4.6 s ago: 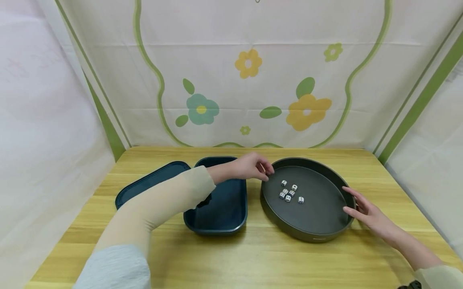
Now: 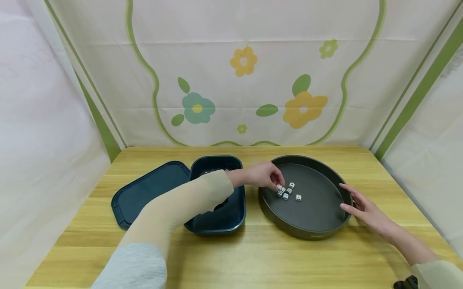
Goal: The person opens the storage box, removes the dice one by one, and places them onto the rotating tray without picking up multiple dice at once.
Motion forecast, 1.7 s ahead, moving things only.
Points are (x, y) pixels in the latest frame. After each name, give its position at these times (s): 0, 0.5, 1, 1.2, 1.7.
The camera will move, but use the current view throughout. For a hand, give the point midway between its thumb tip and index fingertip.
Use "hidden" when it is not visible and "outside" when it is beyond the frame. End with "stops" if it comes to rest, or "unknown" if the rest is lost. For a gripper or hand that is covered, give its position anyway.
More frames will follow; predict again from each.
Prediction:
small white die: (279, 187) (290, 198) (288, 202) stops
left hand: (282, 190) (292, 198) (279, 189) (269, 184) unknown

